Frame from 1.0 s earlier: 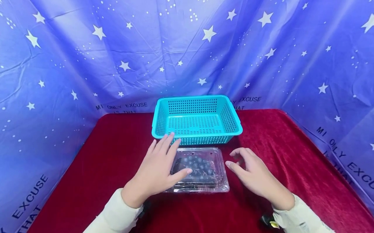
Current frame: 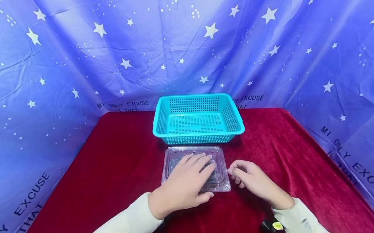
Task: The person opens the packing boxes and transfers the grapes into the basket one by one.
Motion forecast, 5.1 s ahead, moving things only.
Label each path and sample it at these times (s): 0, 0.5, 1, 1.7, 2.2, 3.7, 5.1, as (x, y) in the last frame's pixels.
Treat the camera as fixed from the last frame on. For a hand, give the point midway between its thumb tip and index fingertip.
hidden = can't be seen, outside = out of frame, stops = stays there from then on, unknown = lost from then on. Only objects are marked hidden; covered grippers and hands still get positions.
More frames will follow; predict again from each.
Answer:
left hand: (220, 180) (231, 185) (234, 186) (234, 188) (233, 188) (235, 187) (227, 187)
right hand: (236, 174) (236, 179) (237, 185) (239, 193) (239, 194) stops

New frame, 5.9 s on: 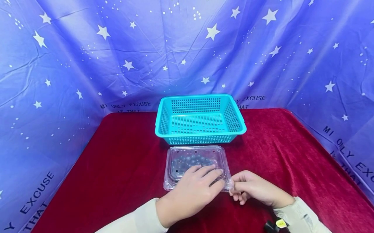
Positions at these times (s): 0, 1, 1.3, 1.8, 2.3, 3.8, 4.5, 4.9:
left hand: (224, 184) (220, 182) (217, 182) (212, 183) (208, 181) (193, 180) (190, 180) (187, 181)

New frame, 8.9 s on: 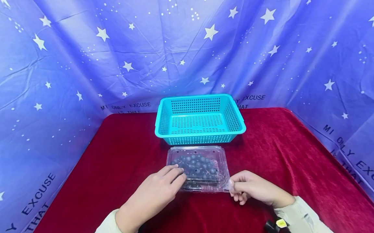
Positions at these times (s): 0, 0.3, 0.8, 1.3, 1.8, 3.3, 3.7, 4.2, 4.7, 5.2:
left hand: (186, 181) (185, 181) (185, 178) (185, 174) (183, 168) (185, 148) (187, 144) (186, 141) (184, 138) (185, 136)

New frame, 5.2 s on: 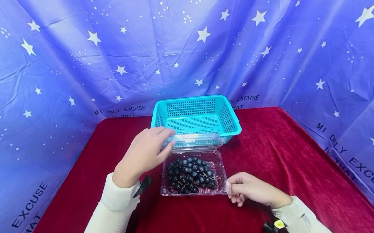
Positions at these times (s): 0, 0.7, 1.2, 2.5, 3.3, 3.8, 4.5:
left hand: (180, 139) (180, 135) (176, 134) (169, 129) stops
right hand: (236, 196) (236, 195) (238, 194) (242, 186) (233, 171) (223, 166) (220, 173)

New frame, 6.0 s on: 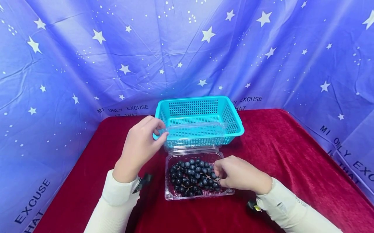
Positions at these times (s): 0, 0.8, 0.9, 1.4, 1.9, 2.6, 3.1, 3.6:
right hand: (226, 180) (225, 178) (226, 178) (225, 181) (226, 181) (226, 177) (222, 174) (220, 170)

